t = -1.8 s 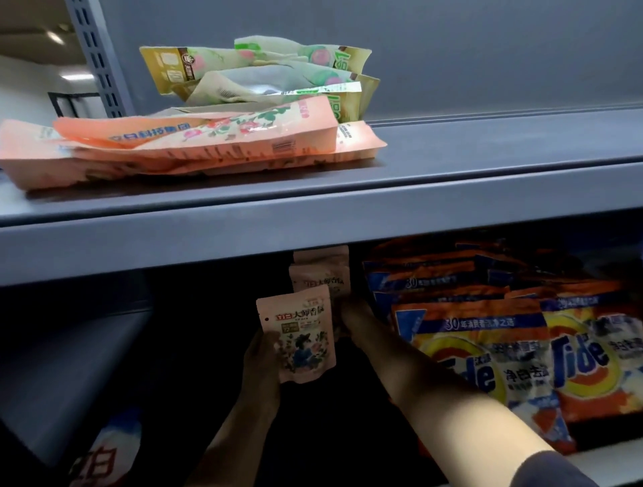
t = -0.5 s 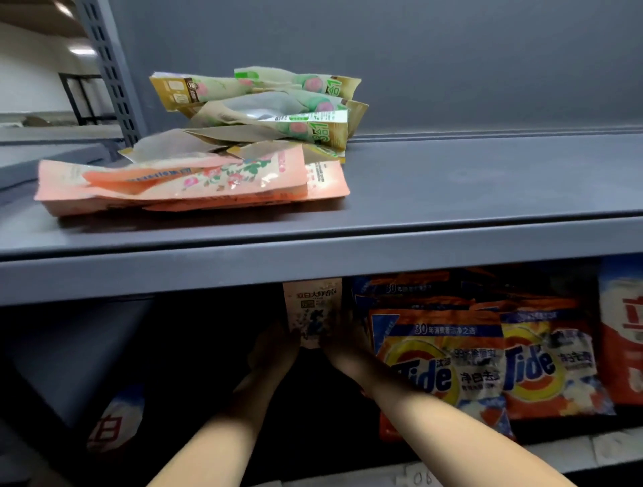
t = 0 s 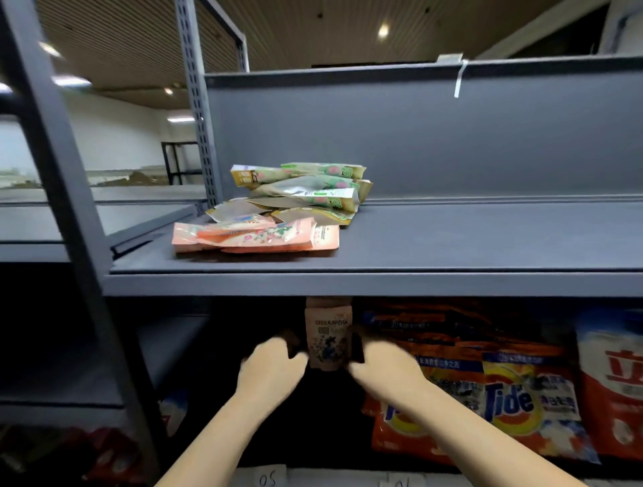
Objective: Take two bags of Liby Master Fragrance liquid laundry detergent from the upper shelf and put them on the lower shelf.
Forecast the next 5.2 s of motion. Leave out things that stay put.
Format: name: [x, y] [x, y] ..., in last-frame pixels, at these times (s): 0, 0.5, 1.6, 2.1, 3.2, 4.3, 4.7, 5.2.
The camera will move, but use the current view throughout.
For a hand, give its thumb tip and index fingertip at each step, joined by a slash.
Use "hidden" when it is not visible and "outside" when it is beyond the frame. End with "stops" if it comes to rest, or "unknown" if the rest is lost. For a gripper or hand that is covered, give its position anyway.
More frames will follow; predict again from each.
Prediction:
pink Liby detergent pouch: [258, 233] [269, 235] [297, 196] [365, 187] [333, 223] [417, 225] [379, 331] [331, 348]
pink Liby detergent pouch: [256, 246] [256, 246] [256, 246] [255, 232] [288, 247] [252, 240] [276, 354] [293, 387]
left hand: [303, 349]/[297, 350] [211, 223]/[217, 226] [222, 188]/[228, 204] [338, 219]/[328, 227] [287, 216]/[279, 214] [226, 234]/[246, 231] [251, 357]/[263, 373] [276, 388]/[279, 384]
right hand: [348, 360]/[354, 361] [303, 241]/[302, 246] [348, 198]/[339, 198] [391, 197]/[387, 180] [338, 219]/[355, 205] [457, 229]/[435, 239] [422, 329]/[426, 358] [356, 358]/[352, 348]

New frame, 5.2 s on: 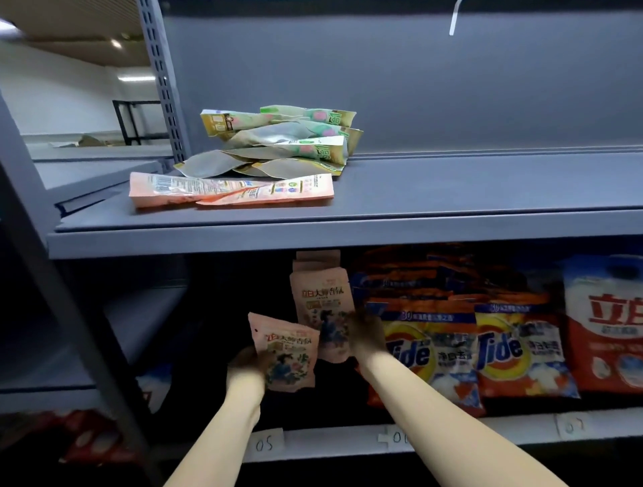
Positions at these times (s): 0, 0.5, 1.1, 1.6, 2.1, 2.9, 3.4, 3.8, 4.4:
pink Liby detergent pouch: [323, 309] [311, 297] [318, 280] stops
pink Liby detergent pouch: [285, 351] [299, 343] [313, 323] [320, 319] [320, 316] [316, 303] stops
pink Liby detergent pouch: [276, 191] [276, 191] [276, 191] [276, 191] [276, 191] [255, 190] [242, 181] [304, 124] [369, 151]
pink Liby detergent pouch: [181, 189] [181, 189] [181, 189] [181, 189] [181, 189] [162, 189] [159, 196] [174, 128] [207, 159]
left hand: [268, 354]/[270, 349] [290, 345]/[286, 335] [303, 324]/[297, 316] [314, 323]/[302, 314] [300, 316]/[296, 314] [215, 188]/[222, 176] [181, 169]/[195, 152] [135, 129]/[149, 146] [153, 160]/[174, 167]
right hand: [350, 318]/[345, 308] [319, 311]/[320, 301] [340, 306]/[337, 306] [336, 316]/[343, 306] [337, 319]/[341, 302] [275, 183]/[278, 180] [271, 176]/[253, 167] [327, 125]/[311, 111] [411, 143]/[388, 122]

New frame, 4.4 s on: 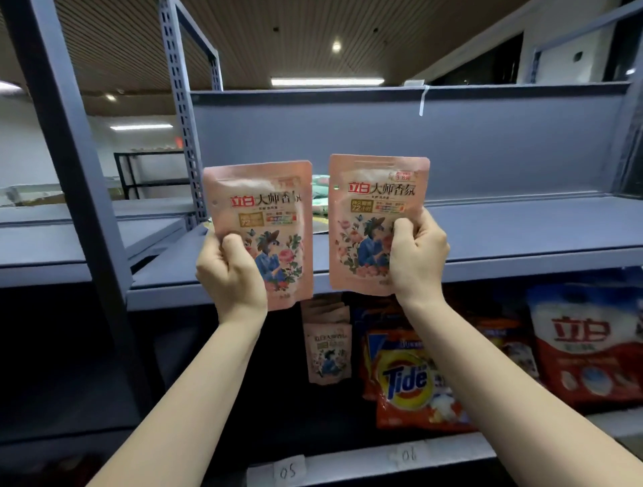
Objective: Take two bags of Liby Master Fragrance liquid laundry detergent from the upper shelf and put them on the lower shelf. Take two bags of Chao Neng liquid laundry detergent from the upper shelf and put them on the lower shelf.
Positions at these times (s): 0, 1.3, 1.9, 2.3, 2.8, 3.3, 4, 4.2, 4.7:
pink Liby detergent pouch: [376, 224] [341, 385] [338, 334] [334, 340] stops
pink Liby detergent pouch: [263, 234] [319, 388] [326, 373] [332, 376] [336, 375] stops
white-green Chao Neng pouch: [314, 180] [314, 180] [314, 180] [314, 180] [314, 180] [314, 180] [314, 180] [314, 180] [300, 181]
left hand: [230, 238]/[245, 243] [296, 374]/[299, 375] [306, 366]/[314, 359] [328, 388]/[325, 379] [325, 384]/[305, 377] [336, 361]/[325, 363] [290, 211]/[288, 212] [267, 193]/[267, 188] [260, 189]/[268, 180]
right hand: [404, 219]/[388, 206] [338, 343]/[329, 342] [347, 341]/[349, 327] [348, 360]/[354, 337] [352, 367]/[357, 339] [379, 359]/[380, 349] [346, 221]/[343, 225] [335, 202]/[331, 206] [327, 177]/[322, 162]

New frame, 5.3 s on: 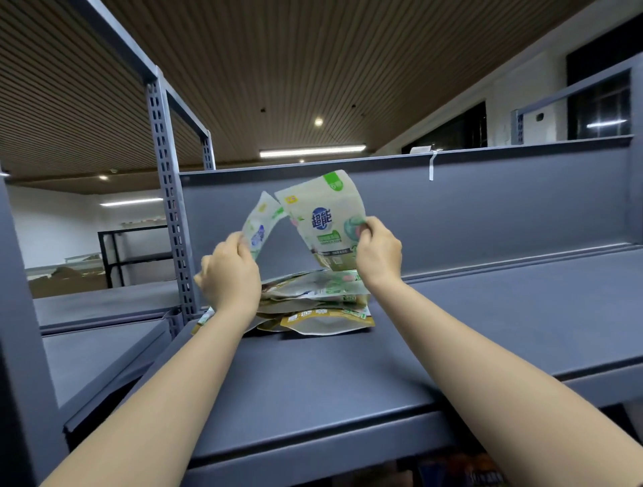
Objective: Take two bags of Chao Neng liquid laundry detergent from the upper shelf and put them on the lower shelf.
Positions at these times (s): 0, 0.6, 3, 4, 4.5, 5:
white-green Chao Neng pouch: [257, 229] [267, 259] [265, 434] [254, 415] hidden hidden
white-green Chao Neng pouch: [327, 221] [406, 252] outside [261, 456] [260, 467] outside
left hand: [236, 238]/[241, 240] [214, 277]/[222, 285] [212, 471]/[223, 465] [255, 478]/[230, 474] outside outside
right hand: [370, 227]/[357, 229] [473, 268]/[457, 277] outside [286, 485]/[300, 453] outside/[290, 477] outside

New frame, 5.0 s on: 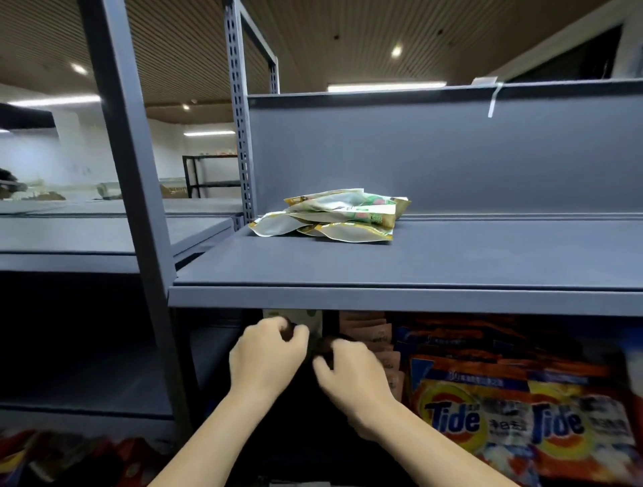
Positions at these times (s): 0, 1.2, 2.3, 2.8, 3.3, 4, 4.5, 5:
white-green Chao Neng pouch: [306, 198] [330, 200] [314, 150] [306, 196] [288, 292] [261, 390] [267, 361] [294, 331]
white-green Chao Neng pouch: [387, 201] [366, 202] [420, 168] [445, 200] [422, 291] [359, 395] [301, 398] [292, 387]
left hand: [296, 326]/[281, 349] [314, 195]/[317, 181] [282, 156]/[287, 164] [258, 209]/[257, 211] [236, 308]/[235, 300] [224, 413]/[230, 406] [254, 379]/[255, 378] [270, 340]/[282, 341]
right hand: [316, 353]/[326, 362] [383, 197]/[382, 190] [455, 166]/[445, 181] [502, 205]/[488, 220] [482, 295]/[468, 306] [396, 388]/[388, 396] [329, 388]/[331, 372] [312, 389]/[313, 370]

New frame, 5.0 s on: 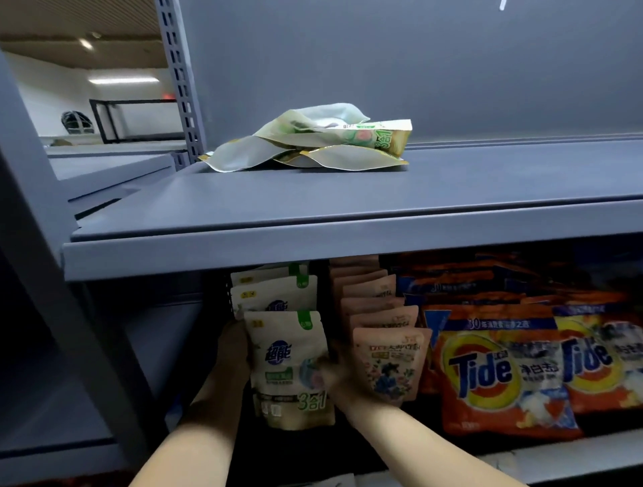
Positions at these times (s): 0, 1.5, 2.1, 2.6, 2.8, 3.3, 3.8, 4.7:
white-green Chao Neng pouch: [288, 367] [272, 320] [273, 325] [299, 324] stops
white-green Chao Neng pouch: [296, 122] [296, 122] [296, 122] [296, 122] [296, 122] [305, 122] [289, 136] [259, 100]
white-green Chao Neng pouch: [362, 135] [362, 135] [362, 135] [362, 135] [362, 135] [342, 132] [333, 148] [397, 158]
left hand: [248, 313]/[264, 312] [269, 348]/[240, 341] [268, 351]/[245, 349] [288, 342]/[279, 362] [322, 238]/[310, 290] [286, 84]/[286, 102] [280, 114]/[273, 122] [215, 85]/[229, 81]
right hand: [314, 365]/[310, 342] [298, 338]/[302, 332] [306, 363]/[310, 341] [336, 340]/[335, 337] [390, 250]/[393, 280] [400, 113]/[391, 126] [368, 134]/[361, 133] [469, 148]/[447, 149]

